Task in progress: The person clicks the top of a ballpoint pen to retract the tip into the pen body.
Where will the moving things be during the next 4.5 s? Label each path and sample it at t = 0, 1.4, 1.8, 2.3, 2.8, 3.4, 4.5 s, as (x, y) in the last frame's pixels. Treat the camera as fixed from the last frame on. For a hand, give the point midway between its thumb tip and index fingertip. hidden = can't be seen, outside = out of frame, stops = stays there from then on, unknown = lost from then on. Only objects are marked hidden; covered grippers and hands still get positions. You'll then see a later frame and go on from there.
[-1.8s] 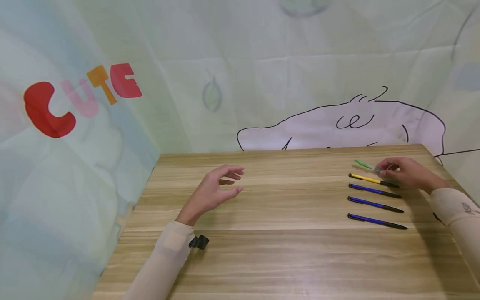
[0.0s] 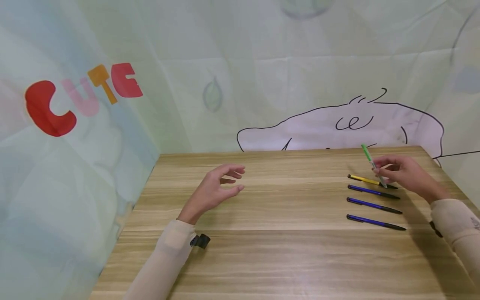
green and clear ballpoint pen: (374, 166) (360, 168) (357, 169) (352, 169) (346, 170) (339, 170) (327, 169)
left hand: (236, 177) (248, 170) (253, 168) (260, 165) (268, 162) (279, 158) (296, 156)
right hand: (361, 167) (347, 171) (344, 172) (339, 172) (334, 172) (327, 173) (314, 170)

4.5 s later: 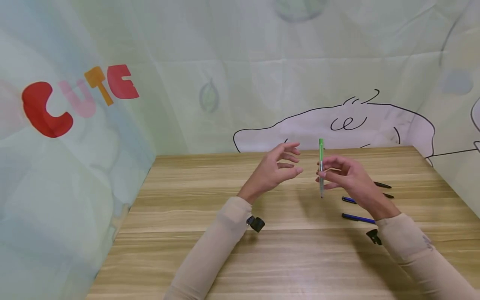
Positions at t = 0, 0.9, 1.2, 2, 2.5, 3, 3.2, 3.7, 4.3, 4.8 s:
left hand: (292, 156) (302, 158) (305, 160) (306, 159) (307, 159) stops

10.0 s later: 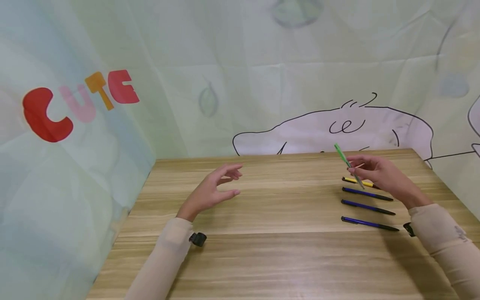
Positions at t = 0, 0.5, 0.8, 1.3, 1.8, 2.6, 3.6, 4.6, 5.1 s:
green and clear ballpoint pen: (350, 167) (356, 166) (359, 164) (366, 166) (368, 167) (365, 173) stops
right hand: (337, 166) (343, 164) (346, 163) (352, 164) (354, 168) (354, 173) (354, 174) (352, 178) (352, 183)

